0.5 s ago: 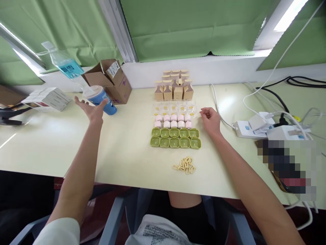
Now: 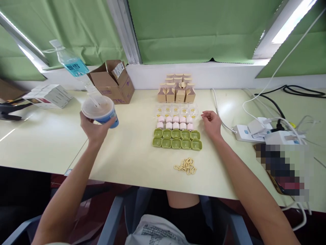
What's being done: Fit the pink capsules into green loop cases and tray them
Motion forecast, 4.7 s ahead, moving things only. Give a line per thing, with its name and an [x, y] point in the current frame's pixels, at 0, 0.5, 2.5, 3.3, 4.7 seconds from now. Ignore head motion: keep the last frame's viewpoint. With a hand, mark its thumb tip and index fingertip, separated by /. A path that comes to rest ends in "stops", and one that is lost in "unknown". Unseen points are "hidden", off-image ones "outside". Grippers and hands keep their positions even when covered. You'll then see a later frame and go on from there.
blue lidded drink cup: [102, 113] outside hidden [109, 101] [109, 101]
green plastic case: [157, 143] [157, 143] [157, 143] [157, 143] [172, 133]
left hand: [133, 124]/[112, 114] [147, 244]/[144, 214] unknown
right hand: [204, 119]/[203, 114] [205, 119]/[203, 114] [204, 118]/[201, 115] [176, 154]/[179, 155] [183, 135]/[179, 133]

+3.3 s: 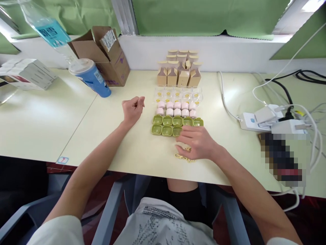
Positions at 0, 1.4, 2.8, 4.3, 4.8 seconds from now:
green plastic case: [157, 130] [171, 119] [170, 130] stops
left hand: [141, 95]/[141, 108] [176, 127]/[173, 115] [176, 137]/[183, 123] [178, 142]/[182, 123] [177, 142]/[180, 122]
right hand: [176, 142]/[179, 143] [184, 121]/[180, 119] [178, 133]/[173, 134] stops

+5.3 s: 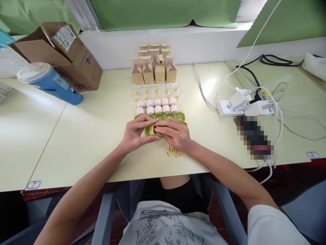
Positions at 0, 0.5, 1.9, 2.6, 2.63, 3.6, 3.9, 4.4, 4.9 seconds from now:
green plastic case: [149, 129] [151, 127] [153, 125] [153, 126] [154, 126] [155, 124] [153, 127] stops
left hand: [160, 140]/[159, 119] [158, 137]/[155, 117] [148, 125]/[157, 124] [150, 122]/[157, 113] [151, 123]/[157, 113] [155, 132]/[156, 114] [155, 138]/[154, 121] [155, 138]/[155, 121] [157, 140]/[158, 122]
right hand: [158, 131]/[154, 133] [161, 131]/[152, 129] [156, 132]/[153, 129] [160, 123]/[156, 123] [161, 123]/[157, 123] [160, 126]/[157, 121] [161, 126]/[152, 122] [159, 133]/[149, 133] [158, 130]/[152, 136]

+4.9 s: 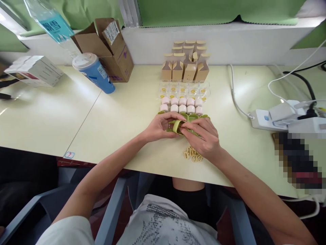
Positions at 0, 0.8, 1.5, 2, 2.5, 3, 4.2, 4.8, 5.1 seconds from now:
green plastic case: [178, 127] [179, 126] [177, 123] [187, 118] [187, 119] [188, 122] [223, 98] [211, 103] [212, 102]
small yellow loop: hidden [182, 126] [181, 124] [180, 122] [180, 122] [180, 122] [224, 95] [213, 100] [213, 97]
left hand: [181, 138]/[185, 121] [180, 138]/[183, 120] [180, 132]/[178, 120] [180, 125]/[179, 118] [181, 123]/[177, 126] [181, 122]/[176, 126] [160, 104]/[159, 108] stops
right hand: [184, 129]/[178, 133] [186, 129]/[181, 126] [182, 131]/[178, 125] [183, 126]/[187, 128] [182, 128]/[186, 110] [186, 125]/[187, 113] [217, 102]/[224, 92] [209, 106]/[213, 99] [219, 99]/[220, 95]

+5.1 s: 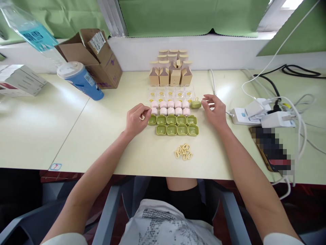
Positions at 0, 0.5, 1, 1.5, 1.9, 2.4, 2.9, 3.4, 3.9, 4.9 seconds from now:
green plastic case: [152, 120] [152, 123] [145, 124] [159, 114] [159, 114] [164, 122] [167, 126] [168, 126] [169, 124] [171, 127]
small yellow loop: hidden hidden hidden [180, 118] [179, 115] [172, 121] hidden hidden hidden hidden
left hand: [150, 110]/[149, 114] [151, 128]/[149, 125] [149, 128]/[145, 127] [154, 118]/[153, 116] [159, 122]/[154, 114] [167, 132]/[169, 115] [168, 136]/[171, 118] [169, 138]/[171, 116] [171, 136]/[173, 115] [171, 132]/[180, 121]
right hand: [202, 101]/[203, 97] [185, 127]/[183, 130] [173, 157]/[174, 153] [178, 121]/[181, 118] [179, 119]/[181, 116] [176, 124]/[172, 124] [171, 125]/[167, 128] [171, 127]/[168, 130] [170, 126]/[169, 125] [173, 128]/[172, 127]

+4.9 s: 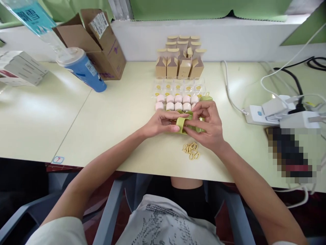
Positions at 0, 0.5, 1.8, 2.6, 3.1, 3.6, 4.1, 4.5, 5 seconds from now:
green plastic case: [181, 125] [187, 120] [187, 113] [185, 116] [186, 120] [186, 121] [190, 119] [237, 91] [219, 99]
small yellow loop: hidden [190, 121] [179, 113] [179, 115] [180, 114] [181, 113] [182, 113] [236, 84] [219, 93]
left hand: [181, 130]/[190, 118] [179, 124]/[185, 115] [179, 114]/[174, 114] [180, 113]/[177, 116] [183, 118]/[179, 118] [182, 119]/[176, 117] [180, 114]/[175, 115] [172, 103]/[168, 107] [173, 105]/[169, 109]
right hand: [183, 126]/[181, 125] [183, 128]/[183, 116] [184, 122]/[185, 106] [184, 123]/[186, 105] [184, 126]/[182, 110] [182, 127]/[181, 113] [184, 125]/[186, 111] [226, 97]/[232, 84] [213, 102]/[217, 97]

